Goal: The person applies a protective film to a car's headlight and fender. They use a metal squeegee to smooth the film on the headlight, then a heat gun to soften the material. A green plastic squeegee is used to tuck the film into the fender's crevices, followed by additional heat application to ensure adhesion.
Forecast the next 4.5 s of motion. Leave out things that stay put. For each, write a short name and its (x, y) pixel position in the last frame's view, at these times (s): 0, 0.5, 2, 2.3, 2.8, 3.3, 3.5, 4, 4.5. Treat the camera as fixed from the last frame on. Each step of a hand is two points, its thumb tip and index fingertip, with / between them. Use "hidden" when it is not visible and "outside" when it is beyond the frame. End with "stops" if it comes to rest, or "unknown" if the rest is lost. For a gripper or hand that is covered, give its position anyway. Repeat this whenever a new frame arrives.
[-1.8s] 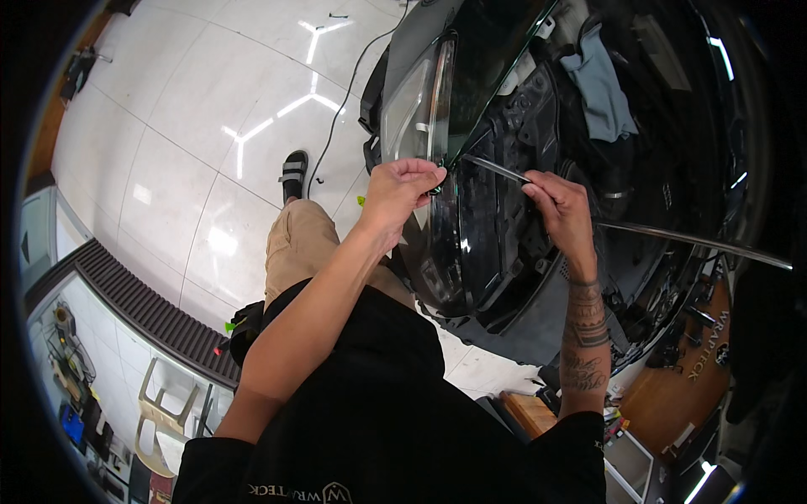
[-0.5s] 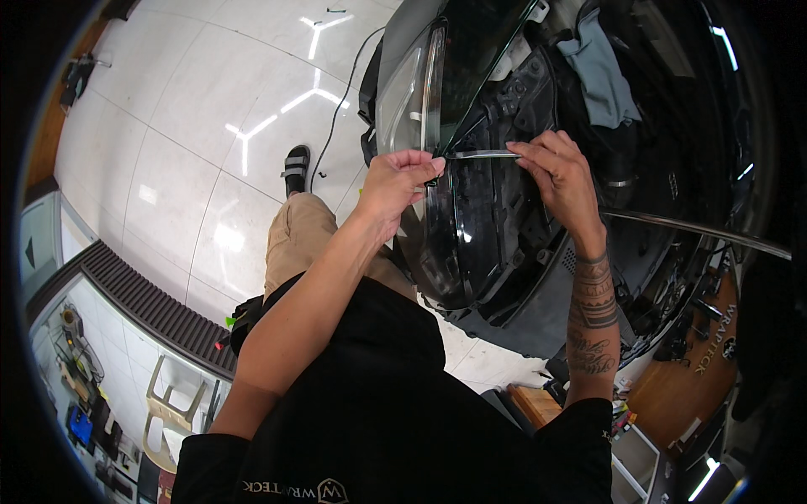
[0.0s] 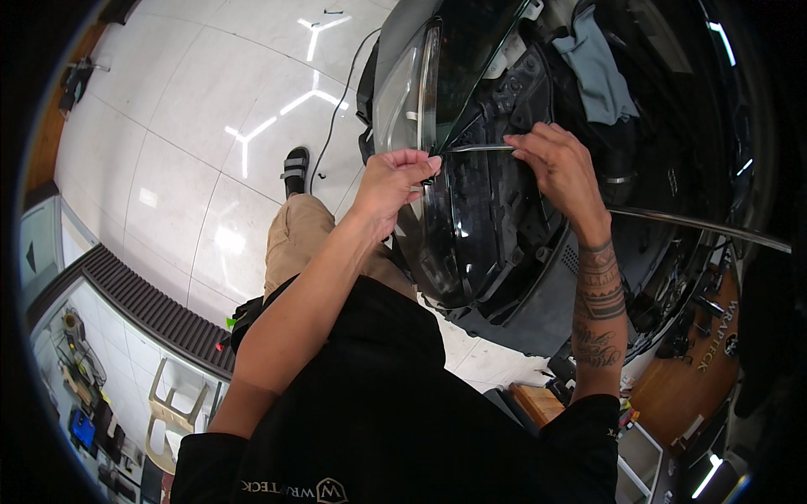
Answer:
silver utility knife: (489, 147) (527, 154) (323, 158) (349, 121) (385, 117) (414, 125) (410, 135) (418, 120) (420, 119)
left hand: (439, 160)/(432, 163) (431, 177)/(431, 182) (454, 160)/(463, 157) (427, 181)/(419, 192) (451, 168)/(439, 182) (449, 168)/(443, 170) (445, 170)/(443, 173) (449, 167)/(446, 172) (450, 161)/(446, 172)
right hand: (520, 153)/(511, 138) (541, 170)/(537, 161) (295, 165)/(309, 160) (325, 124)/(341, 124) (357, 103)/(372, 115) (380, 116)/(398, 138) (383, 129)/(397, 146) (384, 101)/(391, 121) (387, 94)/(393, 117)

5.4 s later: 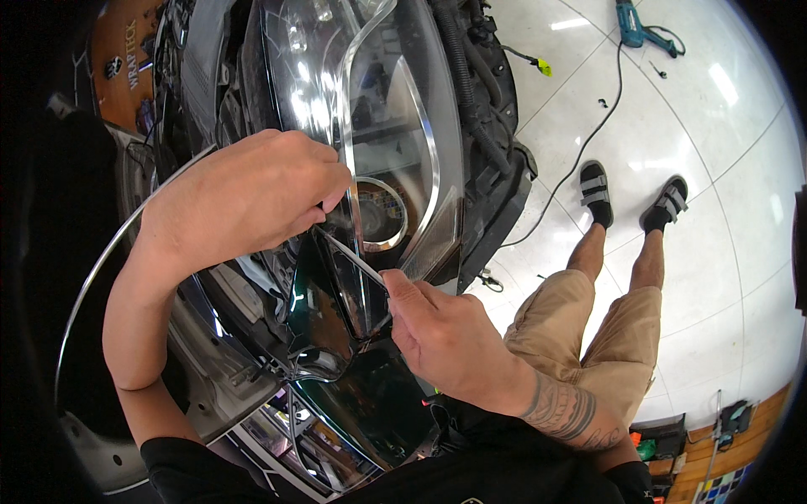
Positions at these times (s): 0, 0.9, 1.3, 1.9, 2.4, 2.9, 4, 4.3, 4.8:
silver utility knife: (361, 263) (354, 261) (350, 265) (347, 269) (348, 270) (343, 276) (343, 287) (345, 280) (353, 301)
left hand: (319, 206)/(313, 200) (310, 209)/(305, 199) (306, 211)/(305, 200) (307, 213)/(320, 206) (306, 214)/(307, 210) (312, 210)/(319, 202) (319, 226)/(316, 229) (307, 218)/(313, 217) (314, 197)/(314, 190)
right hand: (388, 319)/(388, 271) (380, 318)/(381, 270) (377, 321)/(377, 276) (370, 322)/(373, 283) (368, 320)/(369, 281) (364, 323)/(371, 291) (362, 329)/(369, 295) (363, 328)/(371, 295) (373, 336)/(376, 311)

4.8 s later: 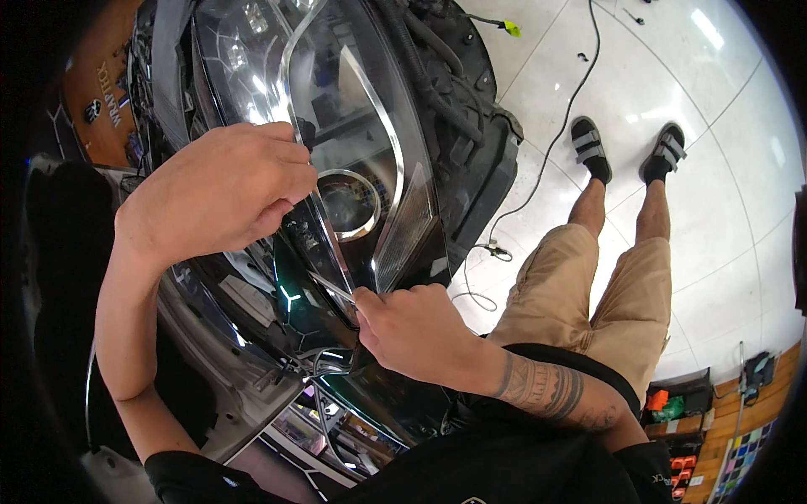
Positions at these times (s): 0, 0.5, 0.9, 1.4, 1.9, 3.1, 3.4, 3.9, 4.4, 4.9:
silver utility knife: (340, 292) (344, 199) (293, 216) hidden (689, 94) (646, 100) (485, 174) (305, 190) (322, 178) (320, 167)
small dark film scrap: hidden (272, 240) (300, 235) hidden hidden hidden hidden hidden hidden hidden
left hand: (280, 200)/(278, 194) (274, 253)/(260, 237) (303, 246)/(296, 244) (304, 241)/(301, 242) (287, 235)/(281, 231) (283, 229)/(283, 225) (271, 225)/(277, 212) (318, 269)/(303, 245) (304, 247)/(298, 231) (304, 232)/(298, 222)
right hand: (364, 324)/(365, 298) (375, 226)/(371, 219) (310, 224)/(309, 205) unknown

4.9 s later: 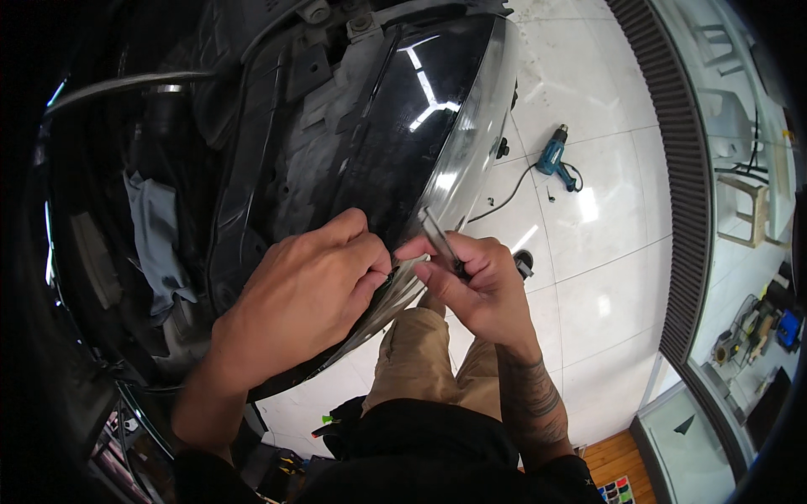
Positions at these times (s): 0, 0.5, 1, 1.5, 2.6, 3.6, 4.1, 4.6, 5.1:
silver utility knife: (443, 243) (431, 252) (405, 253) (412, 255) (405, 264) (373, 244) (449, 268) (423, 283) (399, 278)
left hand: (370, 279)/(371, 266) (376, 278)/(367, 272) (362, 280)/(372, 268) (371, 275)/(369, 269) (352, 280)/(357, 269) (362, 271)/(374, 255) (353, 272)/(362, 261) (351, 278)/(363, 267) (355, 271)/(359, 261)
right hand: (412, 272)/(401, 260) (412, 279)/(405, 272) (390, 289)/(391, 280) (402, 284)/(390, 274) (396, 290)/(392, 282) (385, 276)/(385, 267) (455, 298)/(452, 281) (442, 308)/(433, 279) (428, 297)/(428, 277)

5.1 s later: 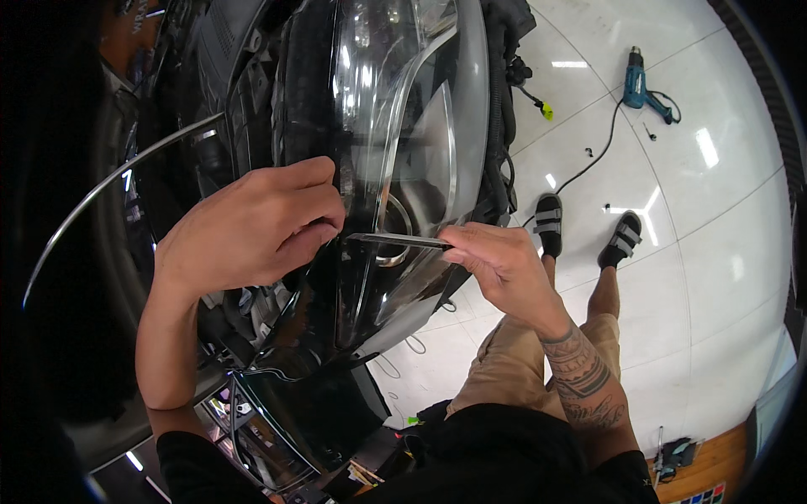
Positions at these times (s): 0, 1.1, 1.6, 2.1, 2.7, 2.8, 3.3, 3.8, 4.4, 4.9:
silver utility knife: (406, 241) (384, 240) (379, 240) (378, 241) (400, 234) (422, 219) (459, 175) (502, 251) (443, 265) (370, 251)
left hand: (322, 234)/(321, 224) (308, 231)/(312, 225) (305, 231)/(305, 226) (306, 235)/(305, 227) (295, 225)/(306, 217) (300, 228)/(313, 221) (330, 229)/(321, 223) (334, 225)/(329, 219) (342, 217)/(329, 209) (353, 216)/(347, 203)
right hand: (450, 259)/(440, 235) (423, 252)/(410, 222) (425, 258)/(408, 227) (431, 253)/(411, 228) (443, 251)/(433, 226) (458, 240)/(451, 217) (507, 191)/(487, 173) (541, 280)/(543, 259) (521, 311)/(463, 259) (437, 305)/(371, 237)

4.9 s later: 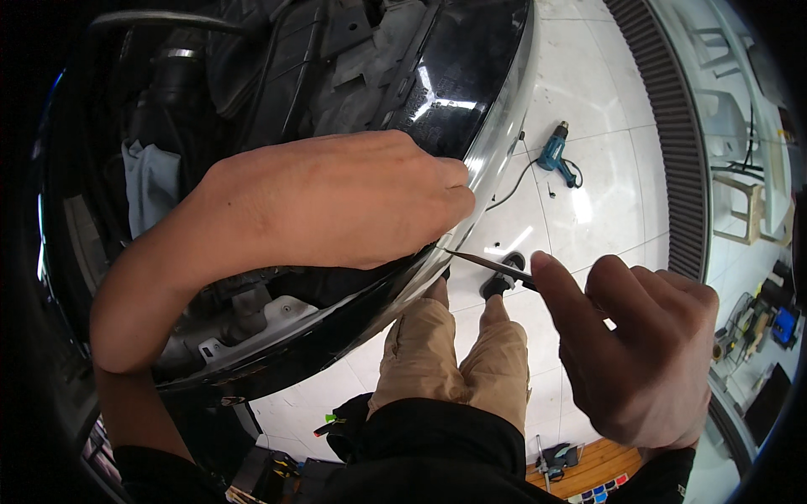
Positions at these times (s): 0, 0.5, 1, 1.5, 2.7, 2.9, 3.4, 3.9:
silver utility knife: (502, 268) (483, 265) (484, 258) (487, 258) (633, 319) (694, 312) (712, 270) (555, 286)
left hand: (413, 226)/(412, 211) (406, 221)/(400, 216) (407, 216)/(397, 215) (413, 220)/(406, 215) (619, 314)/(629, 323) (722, 408)/(726, 402) (624, 338)/(626, 323) (420, 230)/(397, 234)
right hand: (570, 308)/(549, 260) (526, 269)/(574, 317) (531, 260)/(575, 302) (526, 263)/(575, 292) (670, 355)/(663, 330) (734, 315)/(722, 312) (727, 283)/(721, 276) (578, 296)/(558, 287)

